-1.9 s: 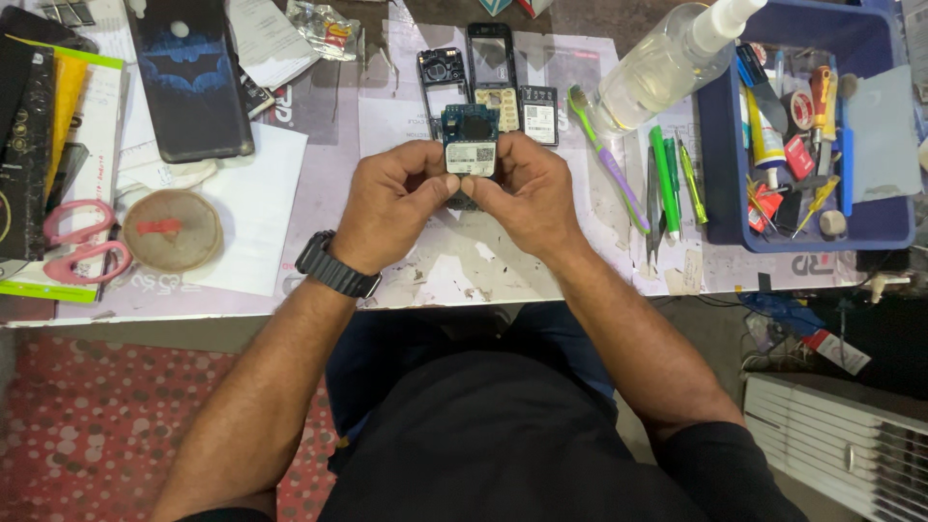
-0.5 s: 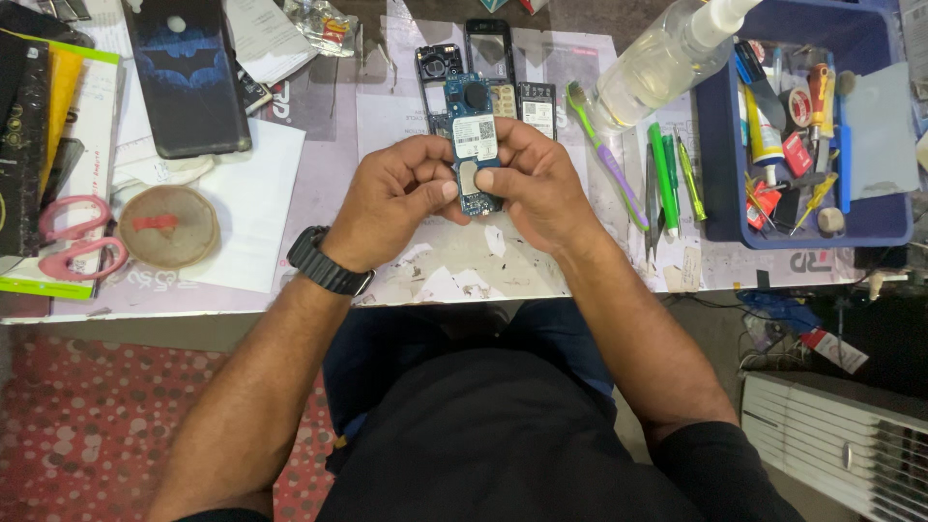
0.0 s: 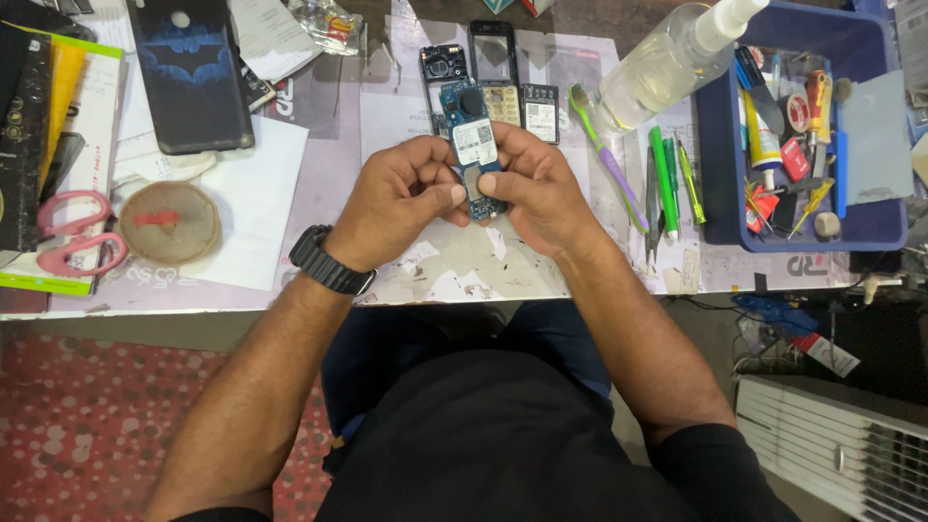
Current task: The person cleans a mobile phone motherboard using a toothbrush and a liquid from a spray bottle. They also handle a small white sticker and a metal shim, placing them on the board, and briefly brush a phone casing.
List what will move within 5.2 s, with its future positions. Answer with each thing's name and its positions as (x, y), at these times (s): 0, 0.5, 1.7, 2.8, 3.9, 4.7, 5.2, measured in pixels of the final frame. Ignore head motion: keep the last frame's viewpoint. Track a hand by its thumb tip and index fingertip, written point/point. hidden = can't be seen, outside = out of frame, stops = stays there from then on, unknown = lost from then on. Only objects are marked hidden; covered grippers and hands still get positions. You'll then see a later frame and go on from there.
left hand: (458, 190)/(468, 161) (457, 191)/(464, 163) (450, 172)/(452, 175) (456, 198)/(458, 169) (457, 189)/(452, 170) (458, 196)/(453, 165) (457, 196)/(453, 163)
right hand: (485, 182)/(465, 132) (482, 179)/(465, 126) (479, 187)/(460, 128) (483, 195)/(463, 128) (479, 192)/(462, 132) (469, 195)/(458, 142) (469, 195)/(458, 138)

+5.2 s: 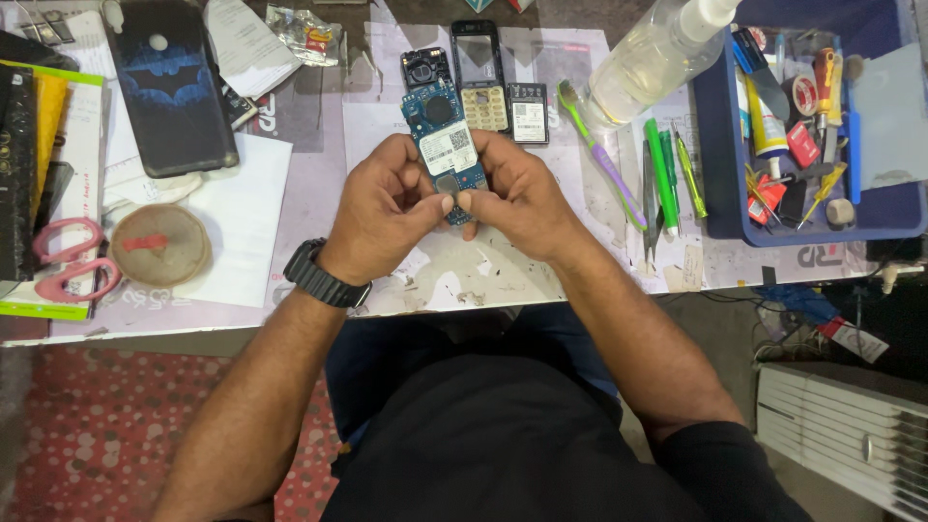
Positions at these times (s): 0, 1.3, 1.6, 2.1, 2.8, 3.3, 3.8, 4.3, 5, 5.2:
blue phone motherboard with screen: (445, 152) (456, 166) (458, 169) (458, 156) (454, 156) (453, 157) (448, 155) (446, 168) stops
left hand: (448, 198)/(442, 165) (451, 194)/(446, 185) (449, 198)/(442, 192) (450, 201)/(445, 166) (449, 202)/(445, 161) (449, 202)/(445, 161) (453, 200)/(450, 197) (460, 202)/(453, 208) stops
right hand: (461, 197)/(447, 139) (463, 196)/(454, 168) (463, 197)/(460, 176) (466, 187)/(458, 156) (459, 205)/(456, 160) (458, 204)/(453, 161) (483, 177)/(446, 157) (482, 184)/(440, 176) stops

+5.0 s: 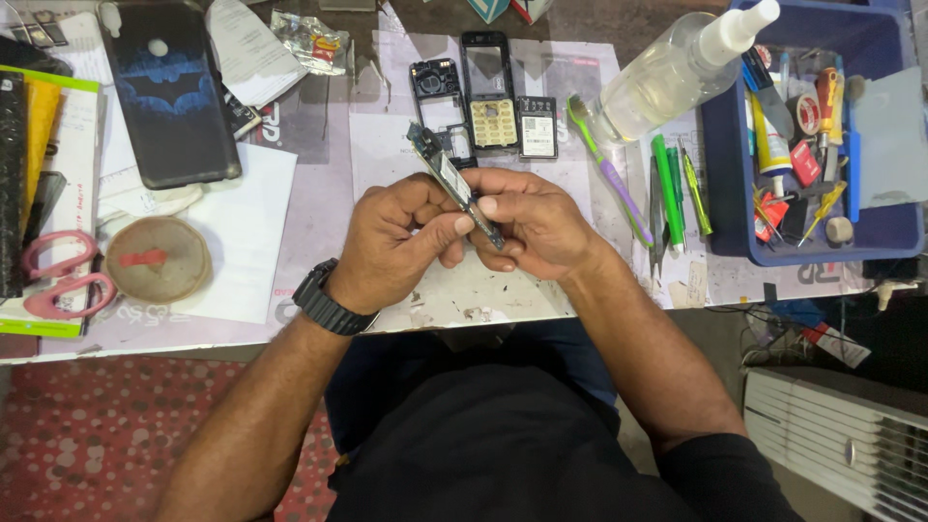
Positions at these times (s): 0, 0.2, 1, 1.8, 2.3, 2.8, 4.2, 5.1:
blue phone motherboard with screen: (454, 183) (454, 184) (446, 173) (443, 170) (446, 173) (444, 173) (456, 167) (464, 167)
left hand: (465, 218)/(463, 222) (467, 220)/(464, 222) (449, 207)/(453, 183) (445, 207)/(441, 179) (453, 209)/(451, 171) (449, 204)/(446, 176) (447, 212)/(446, 154) (454, 204)/(451, 154)
right hand: (490, 200)/(447, 189) (490, 202)/(449, 192) (473, 233)/(465, 183) (473, 229)/(473, 192) (471, 214)/(474, 206) (468, 215)/(472, 211) (478, 210)/(454, 183) (489, 209)/(457, 200)

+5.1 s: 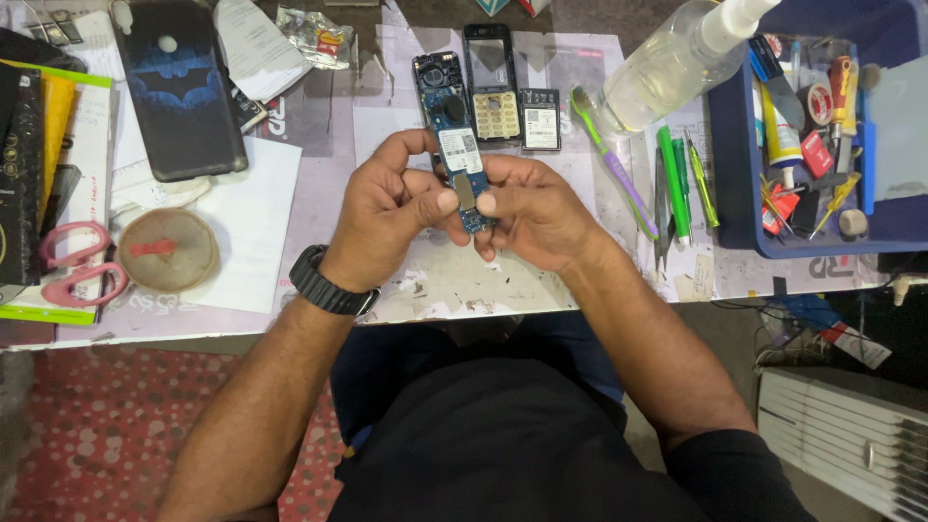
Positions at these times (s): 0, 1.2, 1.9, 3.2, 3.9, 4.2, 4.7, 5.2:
left hand: (451, 194)/(449, 145) (455, 209)/(458, 147) (459, 207)/(452, 151) (446, 190)/(437, 183) (458, 204)/(455, 141) (458, 204)/(454, 139) (456, 202)/(453, 136) (449, 193)/(450, 161)
right hand: (487, 198)/(455, 191) (491, 203)/(438, 175) (475, 205)/(454, 170) (466, 218)/(447, 182) (460, 207)/(451, 176) stops

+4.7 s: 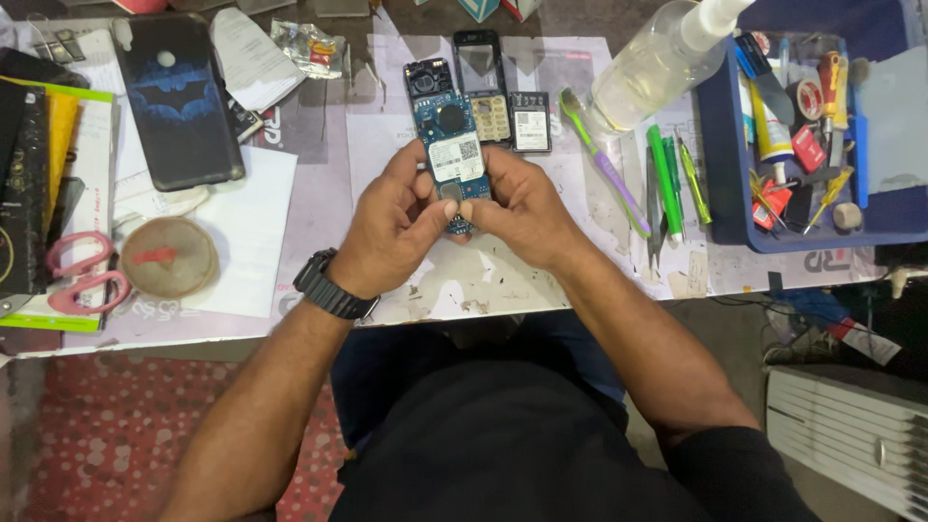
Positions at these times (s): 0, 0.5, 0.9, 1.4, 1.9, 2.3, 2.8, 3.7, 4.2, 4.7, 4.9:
blue phone motherboard with screen: (455, 162) (458, 169) (464, 175) (454, 163) (459, 167) (453, 178) (429, 181) (447, 230) stops
black phone casing frame: (428, 80) (428, 80) (428, 80) (428, 80) (428, 80) (428, 80) (428, 80) (428, 80) (428, 80) (483, 84) (470, 90)
left hand: (454, 204)/(451, 139) (447, 195)/(449, 164) (449, 198)/(452, 178) (446, 213)/(450, 157) (437, 190)/(448, 160) (446, 199)/(448, 143) (430, 190)/(437, 146) (382, 144)/(374, 111) outside (445, 24)/(422, 41) (468, 52)/(473, 31)
right hand: (464, 207)/(449, 177) (461, 203)/(450, 176) (460, 201)/(447, 181) (464, 211)/(451, 168) (482, 217)/(461, 173) (471, 219)/(462, 176) (446, 245)/(454, 191) (461, 275)/(465, 241) (422, 180)/(468, 157) (490, 150)/(509, 103) (464, 171)/(502, 120)

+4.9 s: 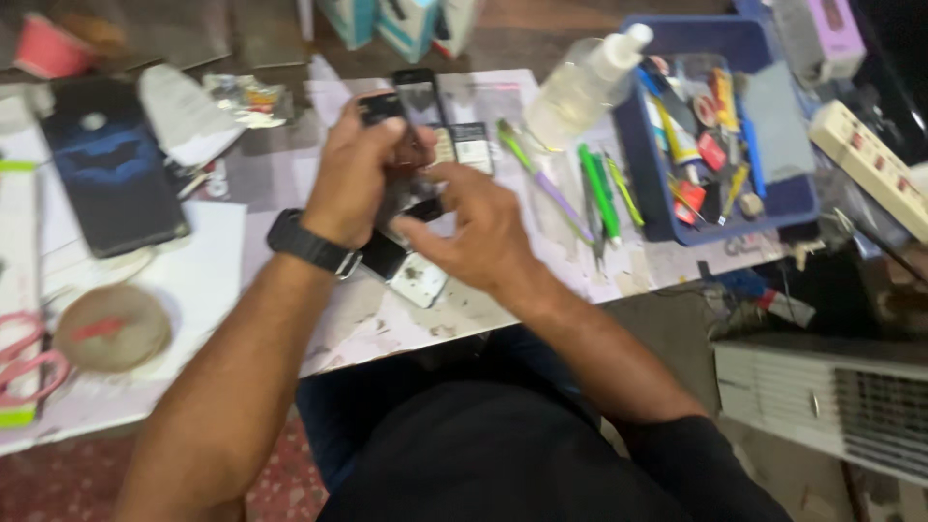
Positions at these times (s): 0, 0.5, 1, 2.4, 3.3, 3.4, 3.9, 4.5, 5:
black phone casing frame: (399, 152) (386, 155) (458, 29) (427, 156) (383, 158) (378, 157) (390, 150) (389, 153) (432, 178)
green and purple toothbrush: (544, 181) (534, 163) (625, 155) (517, 237) (468, 230) (458, 231) (434, 209) (467, 226) (509, 134)
left hand: (393, 120)/(395, 101) (369, 104)/(405, 102) (476, 41)/outside (371, 65)/(456, 95) (294, 99)/(391, 91) (298, 101)/(397, 93) (319, 98)/(396, 94) (305, 95)/(407, 99) (430, 126)/(463, 100)
right hand: (405, 222)/(431, 174) (541, 200)/(552, 189) (603, 180)/(629, 142) (529, 277)/(526, 227) (482, 257)/(465, 225) (481, 256)/(467, 223) (455, 249)/(440, 211) (486, 257)/(465, 222) (527, 176)/(517, 130)

